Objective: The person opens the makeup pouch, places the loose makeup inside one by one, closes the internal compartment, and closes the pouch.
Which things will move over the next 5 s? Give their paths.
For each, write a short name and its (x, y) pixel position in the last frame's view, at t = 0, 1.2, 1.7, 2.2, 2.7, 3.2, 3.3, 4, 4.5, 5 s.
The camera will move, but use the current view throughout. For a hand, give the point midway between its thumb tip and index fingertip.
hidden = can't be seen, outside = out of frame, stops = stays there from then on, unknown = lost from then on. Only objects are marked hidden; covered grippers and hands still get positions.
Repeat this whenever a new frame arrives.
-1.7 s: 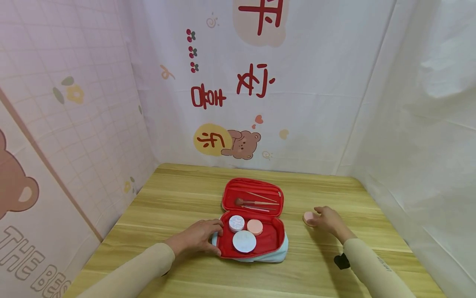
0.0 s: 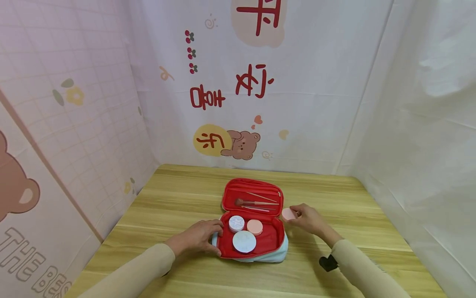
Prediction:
round pink compact: (289, 214) (270, 235) (268, 239) stops
left hand: (221, 248) (221, 248) (222, 249) (222, 243) (223, 213) (225, 196) (225, 195) (229, 197) (227, 186) (225, 185)
right hand: (289, 218) (269, 238) (267, 242) (271, 225) (283, 210) (287, 202) (286, 202) (280, 200) (284, 187) (283, 191)

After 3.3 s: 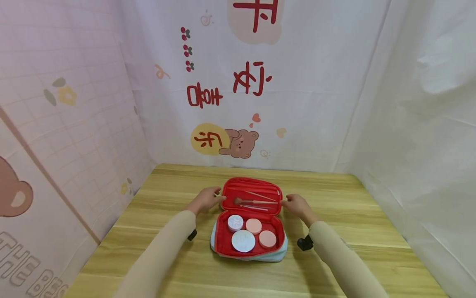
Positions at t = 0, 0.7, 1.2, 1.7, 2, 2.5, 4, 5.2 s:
left hand: (223, 195) (227, 196) (225, 185) (223, 185) (223, 187) (221, 185) (275, 195) (275, 196)
right hand: (285, 201) (279, 199) (283, 186) (282, 190) (281, 192) (280, 192) (277, 186) (275, 185)

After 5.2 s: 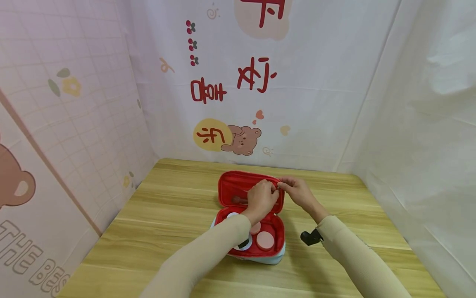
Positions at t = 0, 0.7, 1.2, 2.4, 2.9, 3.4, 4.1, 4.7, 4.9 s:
left hand: (278, 194) (277, 195) (276, 194) (275, 193) (274, 191) (273, 191) (259, 190) (246, 187) (242, 186)

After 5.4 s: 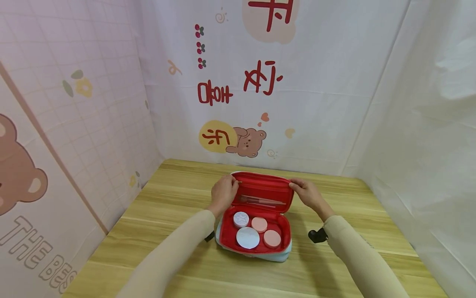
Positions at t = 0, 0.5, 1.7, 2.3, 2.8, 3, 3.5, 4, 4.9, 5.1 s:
light blue makeup pouch with red lining: (257, 219) (256, 219) (256, 220) (255, 222) (255, 225) (255, 228) stops
left hand: (237, 184) (229, 184) (230, 180) (230, 189) (225, 194) (223, 201) (224, 220) (224, 227) (250, 231) (250, 230)
right hand: (289, 183) (289, 183) (288, 187) (290, 198) (289, 203) (289, 210) (289, 228) (286, 246) (284, 241) (284, 241)

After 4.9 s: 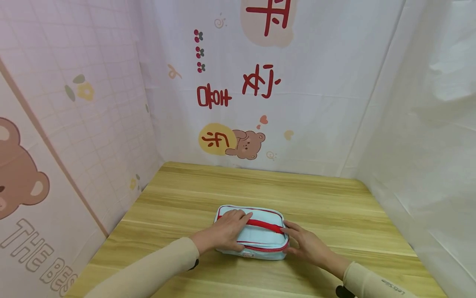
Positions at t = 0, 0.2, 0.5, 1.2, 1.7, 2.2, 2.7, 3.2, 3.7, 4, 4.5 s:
right hand: (283, 242) (283, 242) (283, 237) (288, 214) (281, 214) (276, 218) stops

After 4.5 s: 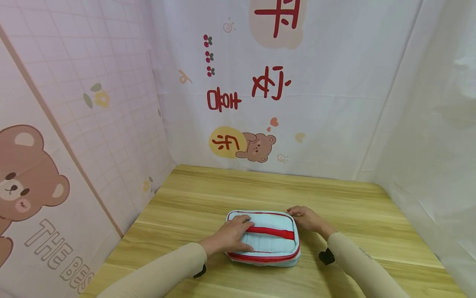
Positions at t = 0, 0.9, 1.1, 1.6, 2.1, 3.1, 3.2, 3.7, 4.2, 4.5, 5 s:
right hand: (289, 220) (296, 222) (298, 226) (303, 237) (305, 254) (300, 232) (298, 228) (289, 213) (285, 208) stops

